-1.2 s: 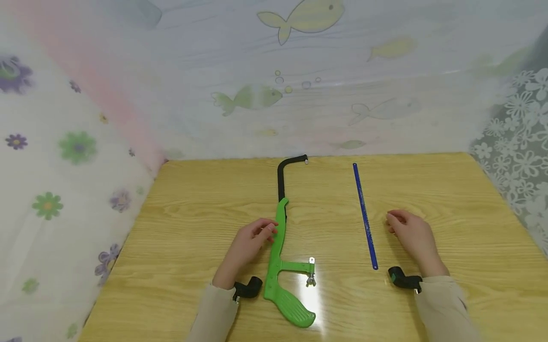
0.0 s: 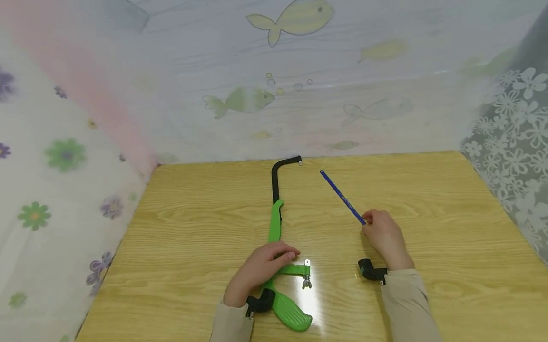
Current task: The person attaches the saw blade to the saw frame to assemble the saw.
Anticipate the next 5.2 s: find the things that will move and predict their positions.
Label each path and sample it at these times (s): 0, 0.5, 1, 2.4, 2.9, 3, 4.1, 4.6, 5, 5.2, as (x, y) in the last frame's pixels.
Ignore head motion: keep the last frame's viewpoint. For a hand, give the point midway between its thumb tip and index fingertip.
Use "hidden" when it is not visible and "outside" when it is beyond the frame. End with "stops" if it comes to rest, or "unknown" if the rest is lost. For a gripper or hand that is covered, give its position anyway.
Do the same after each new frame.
blue saw blade: (345, 200) (341, 202) (342, 202) (341, 203) (344, 212) (342, 211) (312, 213) (307, 210) stops
left hand: (294, 254) (293, 258) (295, 262) (295, 265) stops
right hand: (364, 222) (364, 223) (367, 222) (363, 226) (345, 226) (343, 226) (312, 221) (307, 218) stops

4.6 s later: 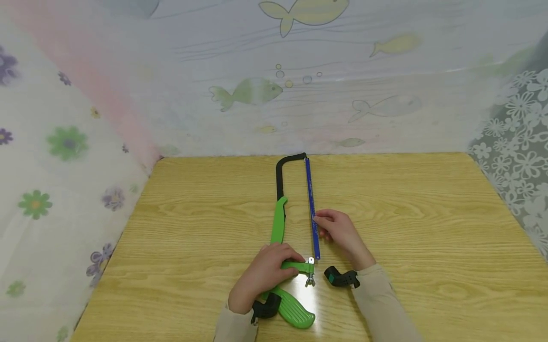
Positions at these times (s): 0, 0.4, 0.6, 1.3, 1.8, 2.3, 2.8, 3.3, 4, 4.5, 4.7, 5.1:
right hand: (312, 216) (312, 215) (311, 216) (309, 219) (308, 220) (311, 216) (312, 230) (313, 257) (312, 279) (311, 288) stops

